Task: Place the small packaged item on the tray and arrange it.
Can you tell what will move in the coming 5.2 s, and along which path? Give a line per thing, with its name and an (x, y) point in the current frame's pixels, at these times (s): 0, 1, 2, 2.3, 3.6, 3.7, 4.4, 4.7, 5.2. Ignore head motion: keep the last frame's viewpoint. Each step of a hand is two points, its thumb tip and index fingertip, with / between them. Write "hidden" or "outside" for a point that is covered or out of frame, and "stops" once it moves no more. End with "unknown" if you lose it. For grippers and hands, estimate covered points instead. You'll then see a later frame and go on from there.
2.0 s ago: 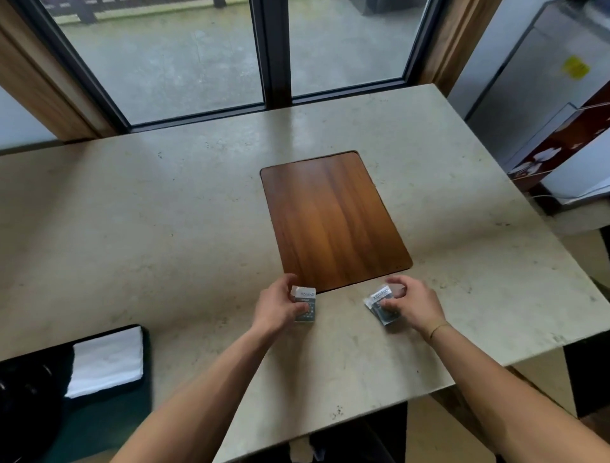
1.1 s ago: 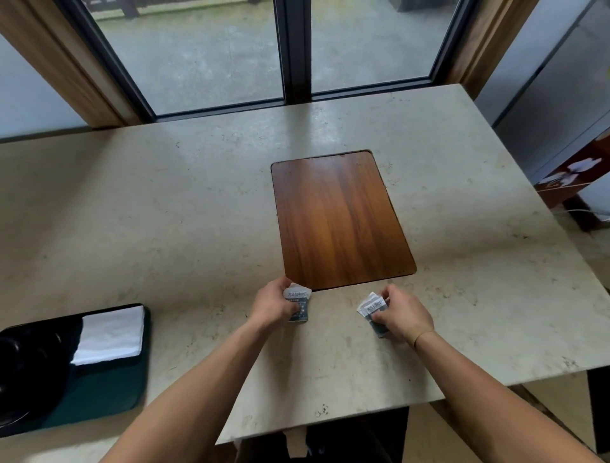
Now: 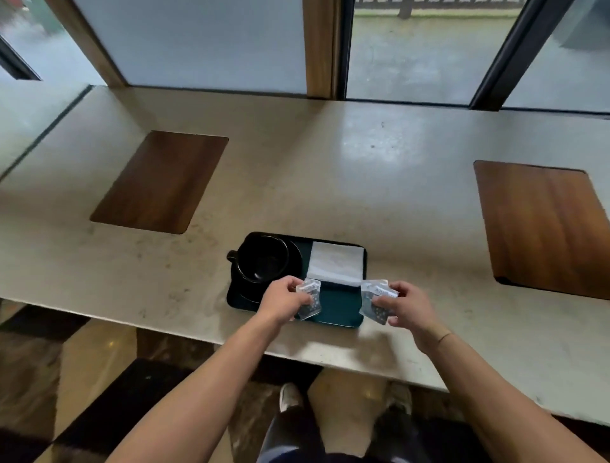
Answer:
small grey-and-white packets: (309, 299) (323, 304) (316, 302) stops
small grey-and-white packets: (377, 301) (366, 308) (345, 307) (344, 306) (339, 300) stops
left hand: (309, 302)/(310, 291) (313, 293)/(306, 284) (306, 287)/(303, 277) (305, 290)/(303, 281) (219, 259)/(220, 247) (222, 262)/(224, 250) (235, 257)/(236, 249) (241, 242)/(243, 240) (236, 263)/(239, 249)
right hand: (375, 303)/(378, 294) (364, 308)/(369, 299) (346, 295)/(357, 285) (347, 294)/(356, 281) (286, 280)/(284, 241) (292, 282)/(289, 244) (300, 272)/(301, 252) (298, 270)/(304, 264) (296, 249)/(291, 239)

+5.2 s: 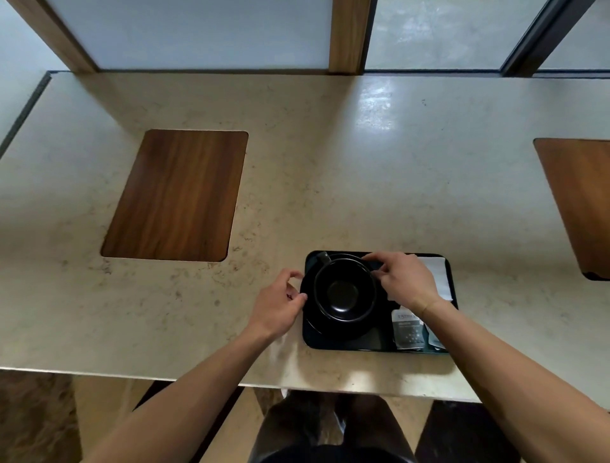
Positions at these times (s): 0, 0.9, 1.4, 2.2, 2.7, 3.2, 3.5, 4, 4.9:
left hand: (305, 293)/(304, 276) (306, 276)/(308, 266) (303, 297)/(302, 275) (304, 290)/(310, 262) (305, 290)/(310, 261) (308, 262)/(312, 249) (371, 258)/(377, 245) (419, 278)/(418, 260) (407, 281)/(407, 262)
right hand: (373, 269)/(363, 256) (376, 286)/(381, 286) (377, 286)/(376, 270) (377, 304)/(378, 273) (374, 303)/(379, 273) (407, 305)/(400, 279) (460, 275)/(452, 259) (449, 288)/(441, 267) (429, 289)/(422, 269)

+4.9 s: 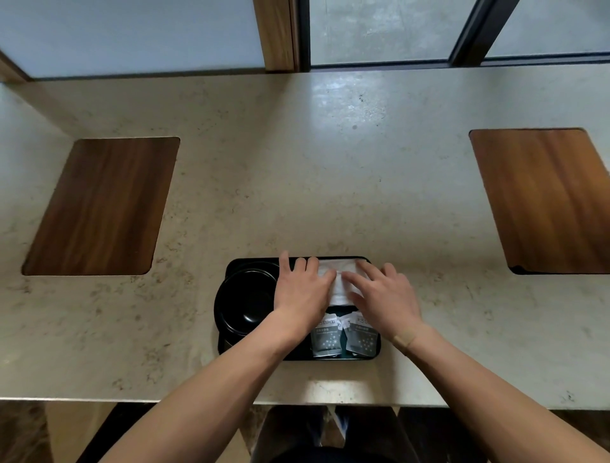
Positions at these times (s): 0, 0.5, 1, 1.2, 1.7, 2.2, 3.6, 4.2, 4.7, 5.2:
small grey-and-white packets: (326, 336) (326, 336) (326, 336) (326, 336) (326, 336) (326, 336) (325, 336) (322, 336) (322, 336) (331, 323)
left hand: (327, 286)/(329, 266) (325, 289)/(321, 275) (326, 288)/(323, 274) (317, 285)/(318, 274) (326, 321)/(329, 312) (305, 358)/(300, 334) (308, 347)/(306, 327) (307, 349)/(305, 325) (309, 345)/(304, 324) (342, 339)/(341, 323)
right hand: (349, 292)/(345, 272) (352, 298)/(350, 283) (350, 297)/(349, 280) (352, 299)/(352, 287) (354, 323)/(350, 310) (337, 347)/(337, 346) (344, 348)/(341, 320) (337, 350)/(337, 322) (341, 351)/(340, 338) (371, 343)/(373, 324)

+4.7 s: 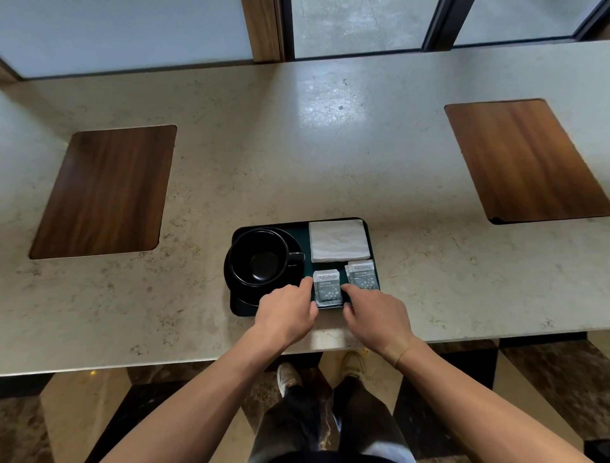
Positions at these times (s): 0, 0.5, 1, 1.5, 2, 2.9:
small grey-and-white packets: (327, 288) (334, 275) hidden hidden hidden hidden
left hand: (315, 295)/(309, 279) (345, 286)/(343, 275) (342, 280)/(343, 269) (341, 289)/(335, 279) (348, 288)/(338, 272) (354, 291)/(343, 270)
right hand: (345, 297)/(343, 289) (371, 289)/(372, 274) (372, 292)/(370, 276) (376, 288)/(377, 273) (372, 288)/(373, 272) (369, 292)/(371, 277)

